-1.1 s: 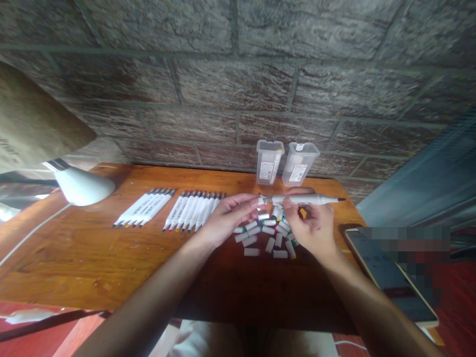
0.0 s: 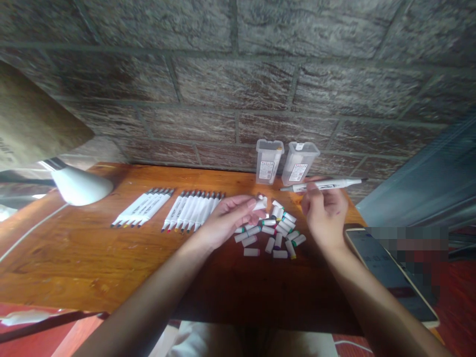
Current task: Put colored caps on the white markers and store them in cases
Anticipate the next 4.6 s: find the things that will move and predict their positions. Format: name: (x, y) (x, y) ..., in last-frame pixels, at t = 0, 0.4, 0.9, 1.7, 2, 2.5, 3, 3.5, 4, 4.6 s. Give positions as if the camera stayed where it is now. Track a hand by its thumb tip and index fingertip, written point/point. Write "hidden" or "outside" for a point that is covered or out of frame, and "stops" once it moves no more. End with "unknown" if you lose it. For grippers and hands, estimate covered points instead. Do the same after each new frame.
left hand: (257, 204)/(262, 206) (256, 210)/(264, 209) (257, 213)/(264, 208) (259, 212)/(257, 201) (259, 211)/(258, 201) (259, 212)/(258, 200) (257, 208)/(258, 201) (257, 214)/(260, 204) (255, 208)/(264, 206) (257, 206)/(262, 202)
right hand: (309, 183)/(305, 185) (311, 181)/(308, 186) (310, 181)/(308, 185) (311, 185)/(306, 184) (304, 185)/(304, 187) (304, 184)/(301, 189) (304, 185)/(303, 189) (314, 177)/(310, 196) (313, 176)/(309, 195) (315, 176)/(312, 191)

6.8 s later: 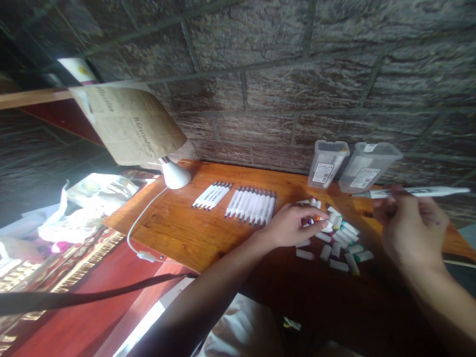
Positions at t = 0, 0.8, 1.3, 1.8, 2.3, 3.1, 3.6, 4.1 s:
white dual-tip marker: (415, 192) (411, 193) (405, 191) (398, 191) (343, 210) (356, 202) (360, 204) (360, 205)
left hand: (328, 227)/(329, 221) (311, 223)/(313, 222) (311, 222)/(315, 221) (310, 209)/(311, 210) (315, 199)/(311, 207) (230, 180)/(222, 178) unknown
right hand: (387, 187)/(390, 196) (385, 189)/(388, 198) (387, 182)/(380, 197) (389, 181)/(378, 198) (335, 211)/(334, 223) (348, 197)/(343, 214) (352, 196)/(355, 218) (352, 197)/(357, 218)

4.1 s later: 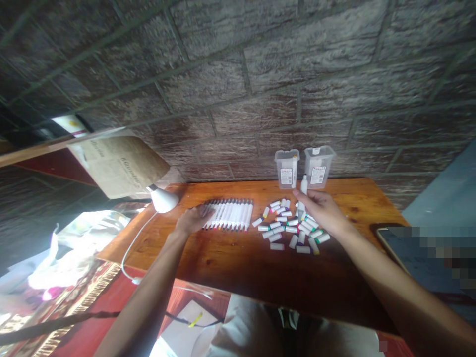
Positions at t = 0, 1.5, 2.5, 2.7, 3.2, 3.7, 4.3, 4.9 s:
white dual-tip marker: (303, 197) (277, 207) (275, 203) (274, 205) (273, 207) (275, 208) stops
right hand: (293, 192)/(305, 208) (277, 216)/(277, 220) (277, 216)/(273, 217) (275, 217)/(269, 217) (275, 219)/(268, 218) (275, 220)/(272, 219) (278, 213)/(272, 214) (277, 218)/(272, 213)

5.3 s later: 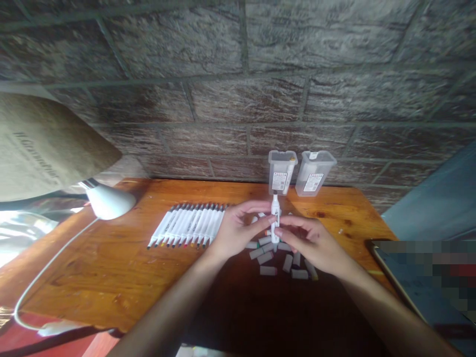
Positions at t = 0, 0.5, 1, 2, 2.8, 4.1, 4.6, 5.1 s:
white dual-tip marker: (275, 218) (275, 221) (274, 222) (308, 196) stops
left hand: (274, 221)/(272, 207) (276, 224)/(272, 210) (276, 225)/(272, 213) (270, 220)/(271, 219) (278, 238)/(280, 238) (264, 221)/(265, 220) (266, 224)/(265, 221) (272, 217)/(274, 212)
right hand: (275, 232)/(267, 226) (274, 235)/(269, 230) (275, 237)/(266, 230) (302, 206)/(306, 203) (305, 203)/(313, 202) stops

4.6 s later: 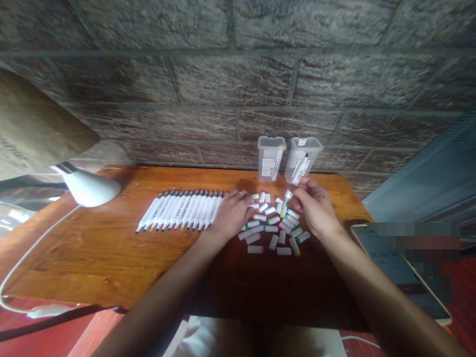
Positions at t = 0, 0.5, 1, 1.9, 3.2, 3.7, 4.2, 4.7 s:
white dual-tip marker: (295, 180) (296, 180) (295, 179) (291, 182) (270, 200) (269, 202) (269, 203) (305, 190)
white cap with pink end: hidden (258, 197) (256, 196) (268, 204) (254, 192) stops
left hand: (254, 209)/(254, 206) (259, 201)/(261, 197) (261, 201)/(262, 191) (266, 213)/(267, 200) (256, 201)/(253, 186) (256, 202)/(254, 186) (257, 201)/(254, 188) (251, 190)/(248, 185)
right hand: (289, 186)/(296, 185) (288, 187)/(297, 187) (288, 188)/(295, 188) (293, 186)/(292, 187) (266, 218)/(260, 208) (265, 220)/(260, 211) (265, 220)/(260, 210) (291, 190)/(291, 186)

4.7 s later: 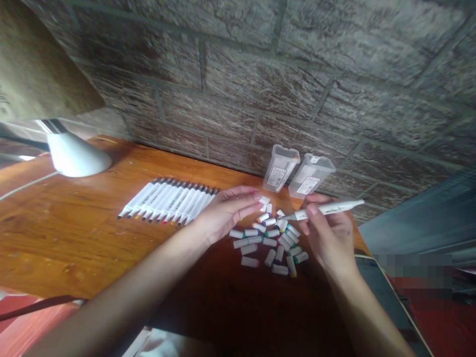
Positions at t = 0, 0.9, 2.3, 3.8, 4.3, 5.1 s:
white dual-tip marker: (321, 210) (314, 220) (319, 216) (330, 225) (334, 231) (307, 228)
left hand: (262, 198)/(260, 191) (261, 195)/(260, 195) (261, 196)/(261, 195) (266, 196)/(261, 199) (267, 193)/(259, 202) (263, 197)/(261, 208)
right hand: (307, 207)/(306, 203) (291, 216)/(290, 209) (296, 210)/(296, 207) (298, 216)/(300, 214) (300, 219)/(303, 217) (281, 226)/(282, 215)

